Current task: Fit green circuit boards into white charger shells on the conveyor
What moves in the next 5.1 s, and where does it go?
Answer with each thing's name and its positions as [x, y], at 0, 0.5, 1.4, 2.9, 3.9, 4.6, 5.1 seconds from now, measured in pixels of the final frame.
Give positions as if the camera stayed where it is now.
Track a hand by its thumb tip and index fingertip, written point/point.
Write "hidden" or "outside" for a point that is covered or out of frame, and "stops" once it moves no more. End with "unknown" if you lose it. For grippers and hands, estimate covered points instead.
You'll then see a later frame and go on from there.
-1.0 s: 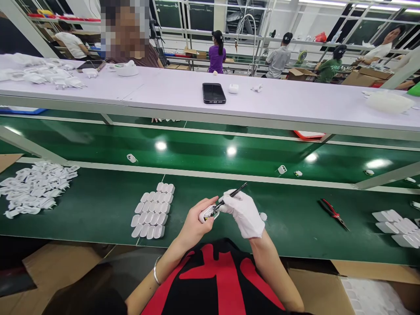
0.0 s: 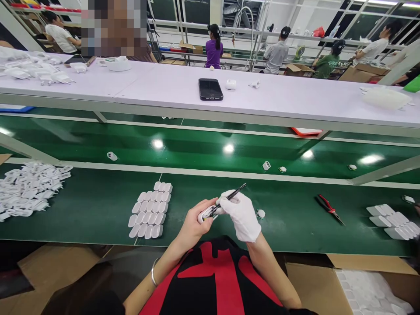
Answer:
white charger shell with circuit board: [207, 214] [204, 208] hidden [184, 158] stops
white charger shell: hidden hidden hidden [195, 211] [199, 211] [199, 202] [199, 189]
green circuit board with white cap: [227, 209] [227, 209] [227, 209] [202, 212] [202, 208] [199, 200] [200, 187]
left hand: [213, 218]/[219, 201] [209, 210]/[208, 197] [166, 217]/[161, 213] [196, 217]/[201, 200] [201, 215]/[203, 200] [201, 210]/[200, 193] [201, 198]/[199, 186]
right hand: [220, 198]/[223, 197] [228, 200]/[229, 199] [218, 172]/[218, 165] [209, 217]/[203, 210] [204, 207]/[202, 197] [203, 210]/[201, 192] [199, 198]/[198, 185]

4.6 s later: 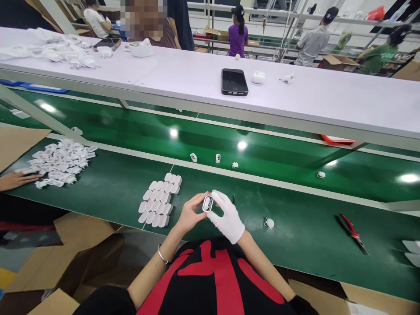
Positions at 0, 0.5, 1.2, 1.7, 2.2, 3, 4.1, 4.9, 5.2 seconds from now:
white charger shell: [207, 204] [212, 166] [128, 156] stops
green circuit board with white cap: [208, 204] [212, 172] [128, 156] stops
white charger shell: hidden hidden hidden [186, 192] [202, 201] [196, 207] [199, 206] [200, 207] [204, 207]
green circuit board with white cap: [235, 164] [235, 164] [235, 164] [209, 146] [214, 196] [184, 228] [200, 214] [203, 213] [207, 208]
left hand: [208, 211]/[209, 193] [210, 198]/[209, 185] [179, 195]/[176, 193] [189, 200]/[189, 200] [203, 206]/[206, 196] [200, 208]/[206, 195] [202, 208]/[208, 196] stops
right hand: [210, 213]/[211, 194] [207, 198]/[208, 184] [228, 162]/[236, 155] [213, 177]/[214, 174] [215, 208]/[218, 200] [210, 210]/[207, 205] [213, 209]/[208, 206] [212, 209]/[204, 205] [220, 206]/[216, 195]

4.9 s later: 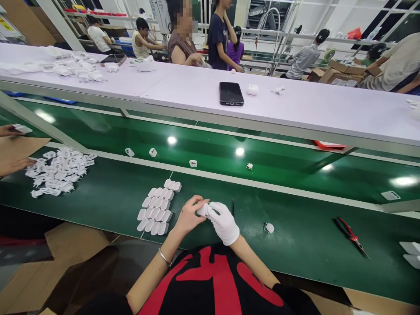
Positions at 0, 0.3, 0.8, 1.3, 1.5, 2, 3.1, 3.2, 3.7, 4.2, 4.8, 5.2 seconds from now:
white charger shell: [202, 210] [205, 210] [211, 205] [240, 168] [251, 163] [236, 165] stops
green circuit board with white cap: [207, 210] [209, 210] [211, 206] [240, 169] [251, 163] [236, 165] stops
white charger shell: [177, 186] [177, 186] [177, 186] [177, 186] [178, 185] [192, 196] [204, 213] [205, 213] stops
green circuit board with white cap: [249, 166] [249, 166] [249, 166] [249, 166] [249, 166] [212, 130] [213, 215] [214, 216] [215, 220] [209, 224] stops
left hand: [202, 214]/[209, 201] [205, 215]/[210, 202] [210, 212]/[211, 199] [187, 188]/[180, 182] [180, 187]/[171, 180] [190, 197]/[187, 192] [207, 217]/[207, 209] [208, 217]/[208, 210] [207, 216]/[208, 212] stops
right hand: [212, 214]/[205, 210] [220, 210]/[216, 200] [212, 213]/[213, 197] [237, 175]/[239, 177] [249, 171]/[252, 170] [221, 166]/[221, 165] [215, 216]/[217, 204] [215, 219]/[217, 206] [218, 221]/[216, 212] stops

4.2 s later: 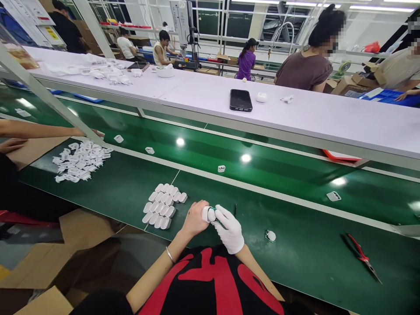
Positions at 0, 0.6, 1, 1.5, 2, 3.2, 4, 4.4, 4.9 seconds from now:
green circuit board with white cap: [212, 214] [214, 217] [215, 216] [214, 214] [216, 214] [227, 219] [225, 221] [221, 220] [218, 222]
left hand: [207, 215]/[209, 211] [207, 217]/[209, 213] [208, 216]/[210, 212] [207, 217]/[210, 212] [207, 215]/[209, 213] [212, 217]/[214, 215] [211, 222]/[214, 216] stops
right hand: [216, 221]/[215, 211] [217, 222]/[216, 211] [218, 221]/[217, 211] [217, 221]/[215, 211] [215, 222]/[215, 209] [218, 215]/[219, 207] [220, 233]/[223, 216] [218, 232]/[219, 216] [218, 231]/[215, 219]

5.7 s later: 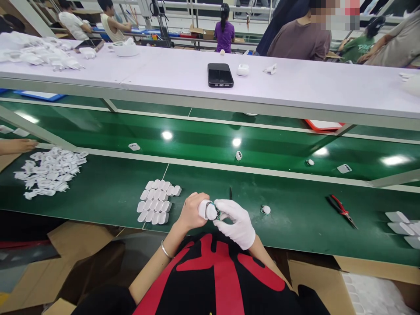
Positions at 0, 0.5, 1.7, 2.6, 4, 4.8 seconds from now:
right hand: [217, 221]/[214, 205] [217, 219]/[212, 207] [215, 224]/[214, 208] [223, 200]/[218, 197] [215, 217]/[222, 199] [219, 221]/[218, 205]

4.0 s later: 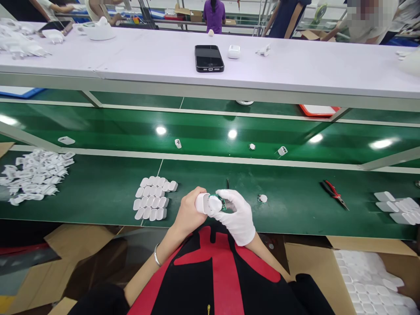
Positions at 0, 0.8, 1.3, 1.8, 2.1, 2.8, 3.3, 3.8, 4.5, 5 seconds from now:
white charger shell: [203, 203] [201, 204] [201, 206] [205, 210] [202, 210] [201, 213] [199, 213] [201, 217] [202, 214] [160, 196]
green circuit board with white cap: [216, 204] [210, 206] [208, 208] [211, 211] [206, 211] [207, 215] [223, 221] [212, 220] [208, 215] [160, 195]
left hand: [205, 206]/[207, 200] [201, 204]/[205, 199] [200, 205]/[205, 201] [208, 211]/[211, 204] [208, 212]/[208, 207] [215, 217]/[209, 209] [204, 214]/[204, 209] [206, 216]/[207, 209] [205, 217]/[207, 207] [171, 200]/[170, 194]
right hand: [211, 210]/[217, 192] [215, 214]/[213, 198] [215, 213]/[210, 200] [214, 202]/[208, 185] [205, 203]/[200, 187] [201, 233]/[208, 202] [219, 247]/[231, 208] [206, 238]/[213, 206] [213, 203]/[206, 183] unknown

